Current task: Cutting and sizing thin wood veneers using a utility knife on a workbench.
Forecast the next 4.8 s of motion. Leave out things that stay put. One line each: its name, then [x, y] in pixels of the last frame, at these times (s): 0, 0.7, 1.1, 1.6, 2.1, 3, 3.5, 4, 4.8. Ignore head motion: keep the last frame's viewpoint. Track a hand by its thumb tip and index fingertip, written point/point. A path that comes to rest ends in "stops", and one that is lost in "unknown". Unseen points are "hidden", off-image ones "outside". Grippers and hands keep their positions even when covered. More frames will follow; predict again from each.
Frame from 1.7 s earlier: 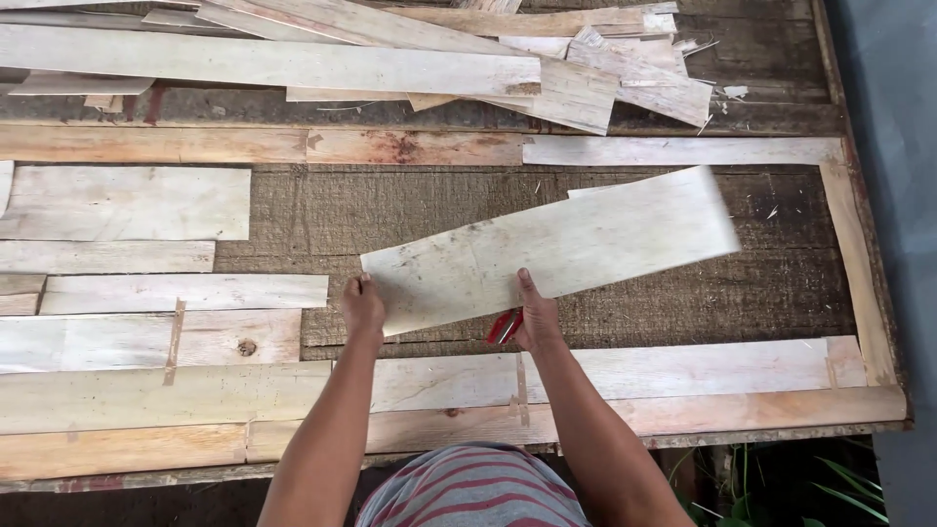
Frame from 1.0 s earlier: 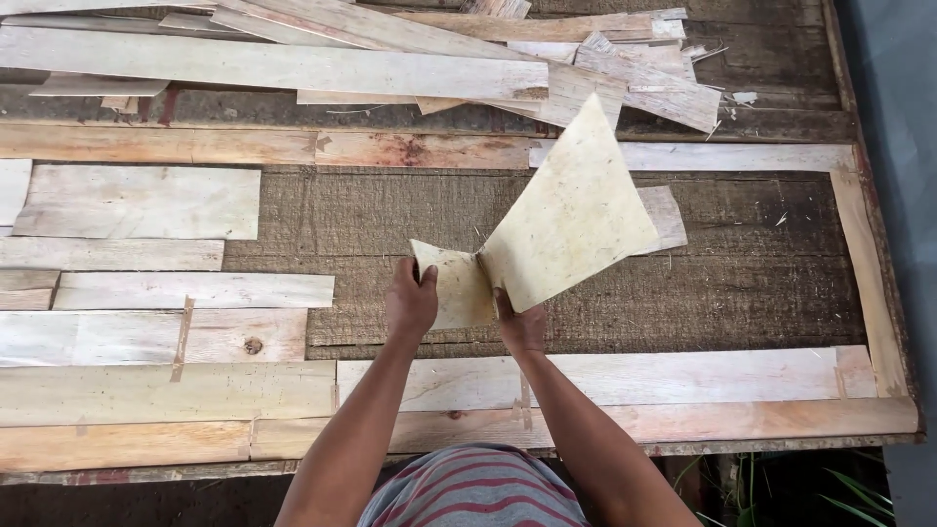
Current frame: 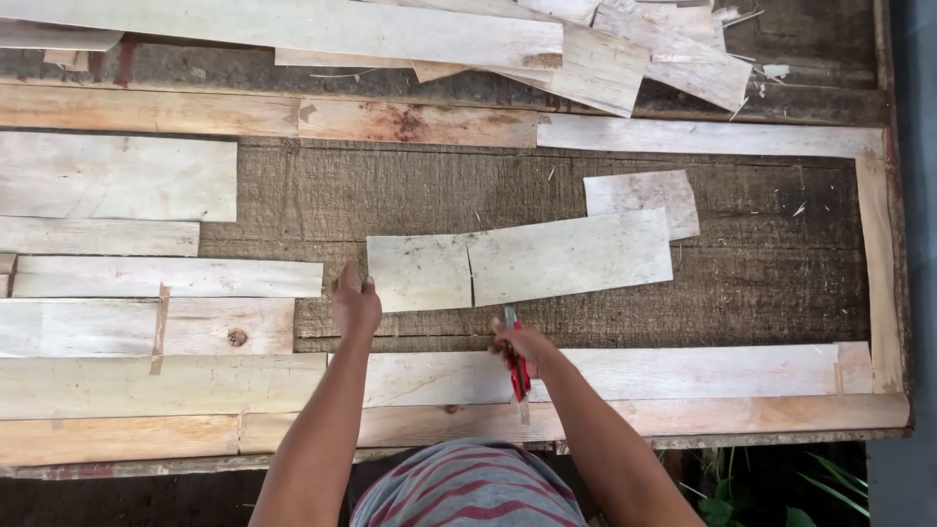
red utility knife: [517, 363] [518, 324] [525, 323] [478, 286] [479, 269] [476, 267] [477, 269] [483, 290] [481, 265]
left hand: [370, 280]/[353, 264] [388, 291]/[365, 277] [388, 271]/[373, 281] [424, 262]/[411, 264] [440, 270]/[425, 219] [456, 291]/[452, 240] [456, 292]/[452, 240] [457, 289]/[453, 239] [441, 274]/[432, 239]
right hand: [495, 318]/[500, 341] [512, 290]/[515, 300] [523, 290]/[524, 298] [459, 273]/[470, 258] [468, 256]/[476, 258] [461, 251]/[475, 253] [460, 253]/[473, 257] [469, 279]/[478, 280] [479, 273]/[480, 256]

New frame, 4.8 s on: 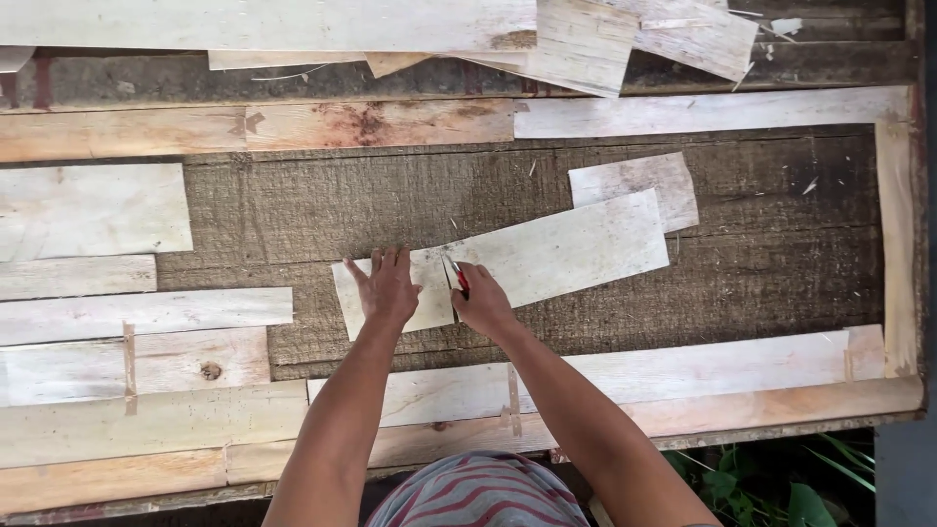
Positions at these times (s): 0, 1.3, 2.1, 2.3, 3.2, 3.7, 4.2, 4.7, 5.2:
red utility knife: [460, 278] [460, 299] [536, 320] [577, 313] [572, 321] [567, 327] [540, 318] [478, 305] [409, 294]
wide pale veneer sheet: [553, 252] [553, 252] [559, 254] [561, 254] [557, 261] [554, 252] [531, 228] [389, 261] [331, 226]
left hand: [419, 289]/[406, 252] [429, 302]/[426, 251] [452, 283]/[444, 255] [463, 282]/[454, 247] [485, 302]/[475, 279] [494, 307]/[470, 274] [432, 254]/[439, 243] [281, 267]/[295, 252] [219, 201]/[225, 182]
right hand: [457, 288]/[458, 268] [444, 271]/[449, 270] [535, 289]/[539, 297] [596, 283]/[594, 291] [581, 291]/[587, 297] [571, 292]/[578, 297] [536, 279]/[546, 281] [484, 266]/[492, 272] [416, 256]/[439, 250]

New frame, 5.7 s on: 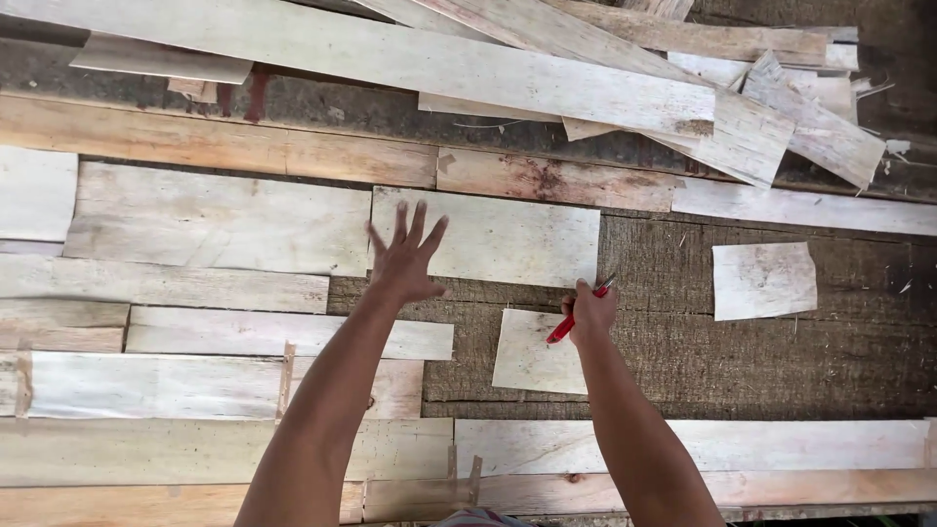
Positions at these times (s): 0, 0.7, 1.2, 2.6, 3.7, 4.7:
red utility knife: [574, 316] [580, 311] [581, 306] [551, 232] [549, 228] [597, 347]
left hand: [451, 294]/[447, 218] [419, 274]/[420, 224] [424, 276]/[420, 223] [454, 282]/[449, 203] [449, 280]/[446, 204] [494, 357]/[490, 333]
right hand: [582, 282]/[595, 281] [581, 280]/[594, 275] [579, 277]/[593, 268] [537, 236]/[557, 198] [537, 231]/[556, 196] [579, 341]/[594, 341]

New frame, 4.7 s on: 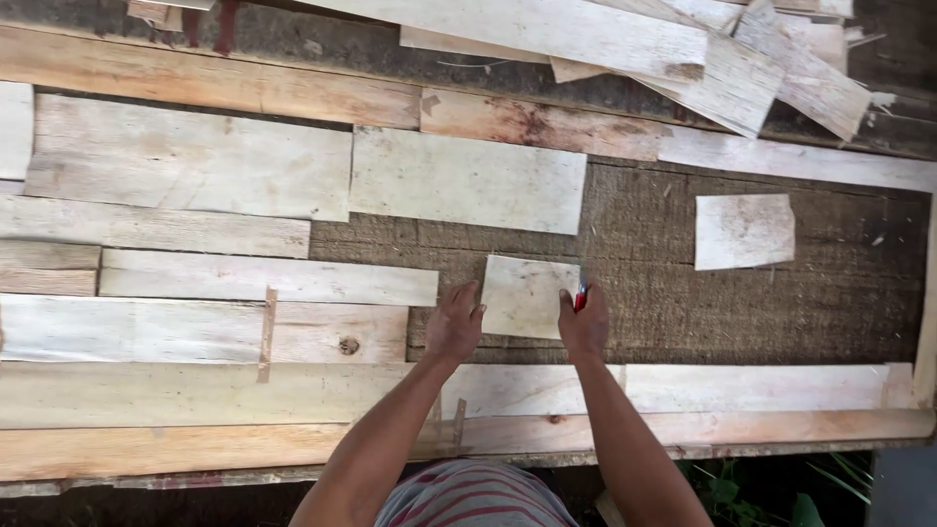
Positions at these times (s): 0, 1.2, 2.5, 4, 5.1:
red utility knife: [581, 296] [615, 349] [478, 406] [404, 416] [466, 306]
small pale veneer offcut: [529, 297] [548, 310] [400, 387] [321, 391] [387, 277]
left hand: [480, 303]/[476, 281] [495, 325]/[491, 306] [343, 400]/[345, 387] [266, 402]/[267, 389] [327, 290]/[322, 272]
right hand: [563, 289]/[579, 290] [600, 326]/[603, 320] [455, 397]/[459, 382] [384, 396]/[388, 387] [449, 282]/[450, 274]

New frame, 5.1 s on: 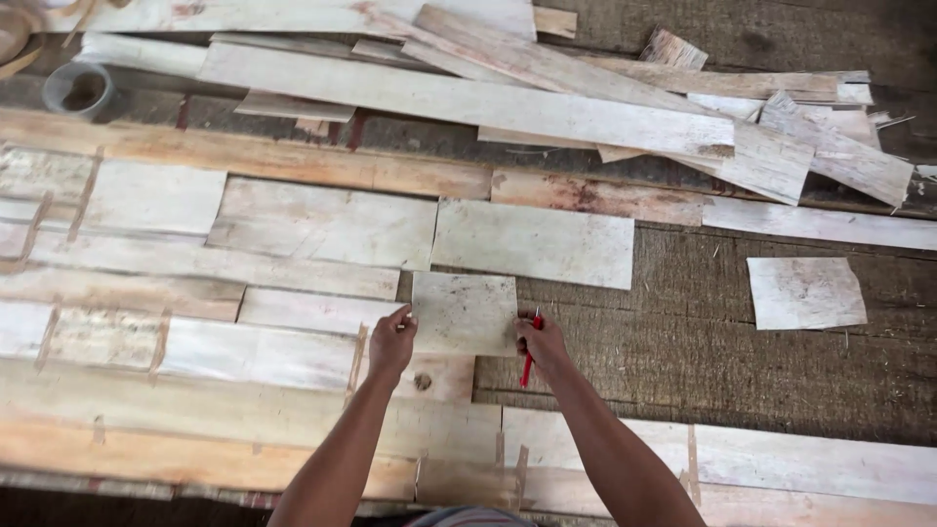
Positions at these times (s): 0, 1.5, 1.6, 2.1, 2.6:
red utility knife: [531, 346] [520, 158] [536, 174] [610, 296] [563, 387]
small pale veneer offcut: [464, 313] [431, 138] stops
long pale veneer strip: [466, 100] [453, 118] [458, 130] [540, 252] [579, 332]
left hand: [415, 321]/[410, 308] [397, 134]/[383, 133] [394, 130]/[386, 139] [380, 249]/[380, 252] [455, 334]/[455, 339]
right hand: [516, 322]/[517, 317] [532, 128]/[532, 134] [547, 146]/[548, 153] [634, 270]/[634, 280] [571, 354]/[578, 363]

